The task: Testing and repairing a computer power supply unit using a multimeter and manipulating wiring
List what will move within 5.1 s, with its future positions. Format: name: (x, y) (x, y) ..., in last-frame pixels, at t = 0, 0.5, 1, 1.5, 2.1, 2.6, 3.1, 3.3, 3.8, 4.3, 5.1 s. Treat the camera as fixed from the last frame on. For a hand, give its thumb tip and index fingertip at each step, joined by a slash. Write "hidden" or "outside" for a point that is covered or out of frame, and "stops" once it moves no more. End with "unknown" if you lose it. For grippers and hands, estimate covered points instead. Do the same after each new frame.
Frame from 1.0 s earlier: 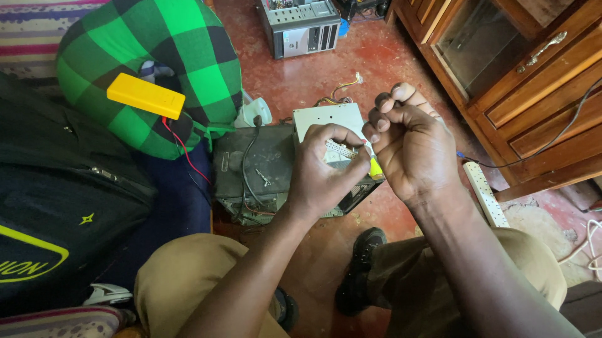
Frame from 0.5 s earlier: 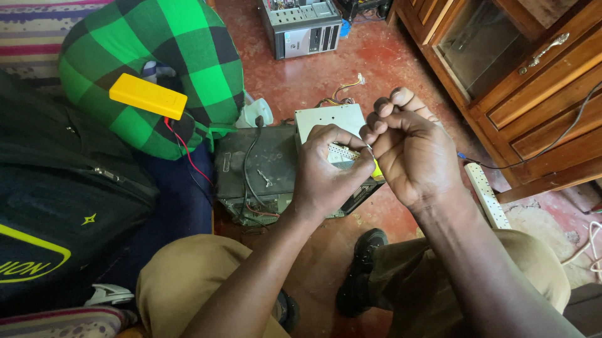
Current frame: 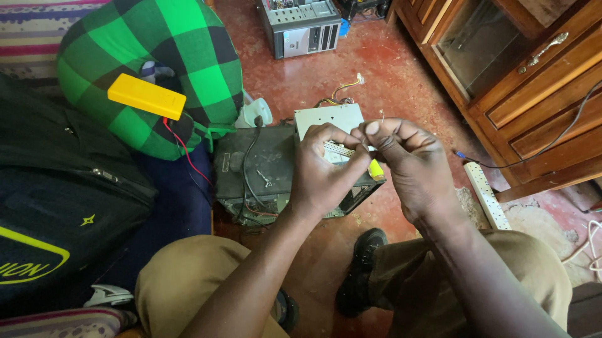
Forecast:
grey metal power supply unit: (329, 131) (329, 131) (329, 131) (329, 131) (330, 136) (330, 129) (321, 130) (321, 133) (320, 132) (325, 135) (315, 147)
black power cord: (245, 167) (245, 167) (246, 150) (286, 97) (281, 121) (277, 115) (282, 112) (278, 115) (282, 116) (275, 105) (264, 184)
short thin jumper wire: (380, 127) (384, 114) (381, 98) hidden hidden hidden hidden hidden hidden hidden (348, 112)
left hand: (363, 145)/(358, 147) (339, 146)/(316, 143) (270, 134)/(252, 132) (292, 100)/(288, 100) (307, 113)/(301, 130) (300, 101)/(293, 121) (296, 129)/(289, 132) (295, 140)/(281, 134) (313, 154)/(283, 139) (324, 128)/(282, 131) (304, 104)/(285, 136)
right hand: (362, 121)/(361, 128) (395, 124)/(384, 129) (365, 101)/(375, 122) (351, 98)/(375, 111) (326, 131)/(362, 135) (336, 139)/(363, 139) (358, 144)/(371, 141) (395, 130)/(400, 123) (337, 130)/(358, 120) (375, 94)/(394, 111) (310, 209)/(347, 141)

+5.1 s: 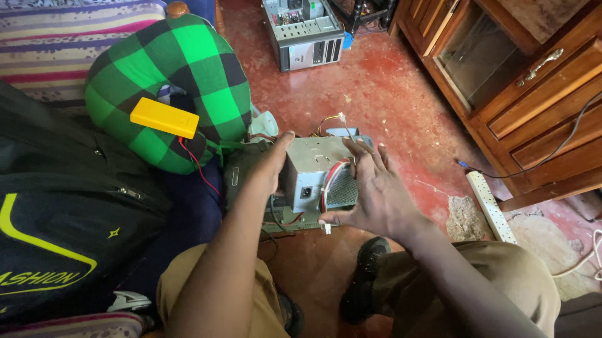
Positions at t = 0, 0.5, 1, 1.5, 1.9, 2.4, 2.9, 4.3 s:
grey metal power supply unit: (320, 172) (323, 165) (335, 156) (333, 163) (327, 162) stops
black power cord: (273, 202) (274, 151) (315, 126) (317, 201) (318, 198) (312, 194) (320, 198) (322, 198)
left hand: (309, 128)/(291, 154) (318, 124)/(294, 147) (324, 126)/(309, 141) (322, 207)/(311, 201) (325, 204)/(315, 210) (307, 194)/(312, 203) (313, 195)/(331, 201) (330, 201)/(327, 202)
right hand: (315, 225)/(349, 162) (334, 200)/(363, 171) (350, 202)/(354, 186) (347, 163)/(357, 151) (316, 163)/(345, 155) stops

